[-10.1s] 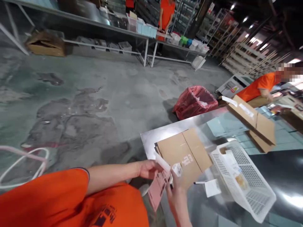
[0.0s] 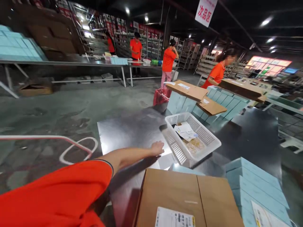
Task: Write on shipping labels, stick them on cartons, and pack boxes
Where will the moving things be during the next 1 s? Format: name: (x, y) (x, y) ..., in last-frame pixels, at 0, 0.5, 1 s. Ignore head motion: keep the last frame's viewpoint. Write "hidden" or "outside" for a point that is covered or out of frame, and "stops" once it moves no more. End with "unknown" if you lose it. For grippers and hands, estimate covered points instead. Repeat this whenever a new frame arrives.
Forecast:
pink-white shipping label strip: hidden (165, 157) (131, 163)

